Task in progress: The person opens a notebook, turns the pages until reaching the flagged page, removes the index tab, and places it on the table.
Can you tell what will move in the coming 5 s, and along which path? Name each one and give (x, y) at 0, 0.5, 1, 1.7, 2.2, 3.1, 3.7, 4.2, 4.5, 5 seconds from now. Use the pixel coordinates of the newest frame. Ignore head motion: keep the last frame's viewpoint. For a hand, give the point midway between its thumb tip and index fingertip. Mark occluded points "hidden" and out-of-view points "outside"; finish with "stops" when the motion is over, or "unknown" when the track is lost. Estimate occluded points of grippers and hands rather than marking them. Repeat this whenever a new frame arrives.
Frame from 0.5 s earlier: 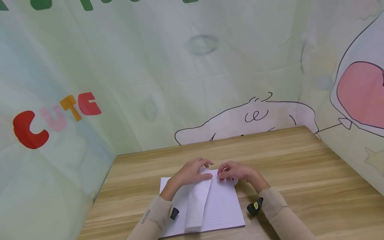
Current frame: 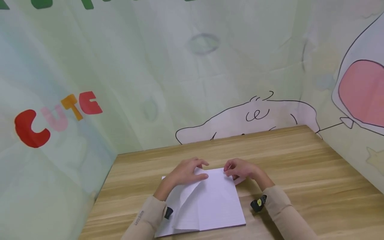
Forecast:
left hand: (201, 170) (194, 173) (185, 178) (181, 177) (195, 177) (201, 172) (209, 169) stops

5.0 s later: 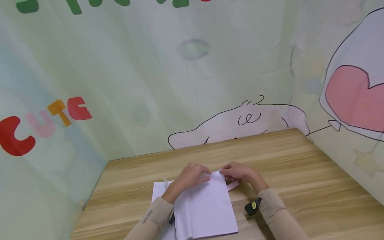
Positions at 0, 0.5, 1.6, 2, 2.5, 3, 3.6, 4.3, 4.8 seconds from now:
left hand: (203, 175) (203, 178) (182, 180) (180, 184) (178, 196) (170, 202) (180, 193) (198, 180) (199, 179)

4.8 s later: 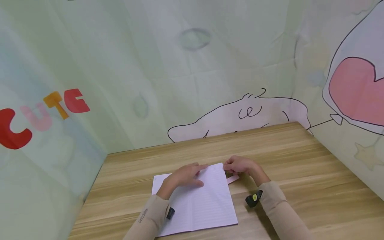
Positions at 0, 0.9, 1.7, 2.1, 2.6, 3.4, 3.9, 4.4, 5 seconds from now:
left hand: (199, 173) (204, 168) (201, 169) (199, 167) (195, 166) (188, 180) (182, 183) (180, 183) (196, 173)

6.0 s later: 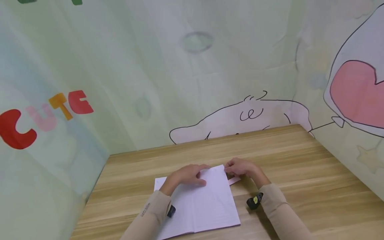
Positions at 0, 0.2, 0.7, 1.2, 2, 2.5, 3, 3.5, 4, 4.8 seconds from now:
left hand: (201, 174) (201, 174) (203, 173) (201, 178) (201, 177) (190, 187) (183, 189) (179, 194) (191, 181) (191, 179)

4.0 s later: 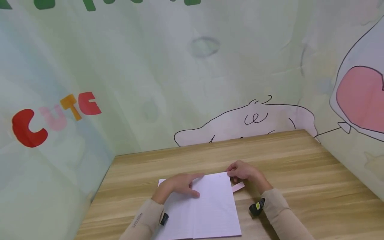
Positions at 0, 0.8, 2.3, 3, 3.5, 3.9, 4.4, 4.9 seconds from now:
pink index tab: (238, 187) (238, 187) (238, 187) (238, 187) (238, 187) (238, 187) (238, 187) (224, 183)
left hand: (194, 184) (195, 182) (193, 175) (203, 181) (195, 187) (193, 194) (185, 197) (184, 201)

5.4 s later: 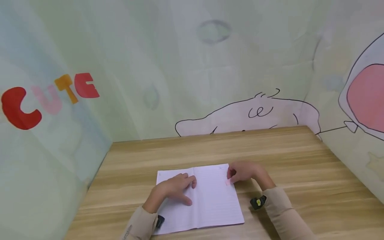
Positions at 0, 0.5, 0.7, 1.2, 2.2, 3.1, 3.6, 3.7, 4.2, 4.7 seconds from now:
pink index tab: (229, 182) (228, 180) (228, 177) (238, 169) (244, 173) (244, 174) (246, 176) (245, 176) hidden hidden
right hand: (222, 179) (221, 178) (222, 175) (231, 168) (238, 173) (236, 169) (235, 168) (235, 167) (237, 169) (237, 171)

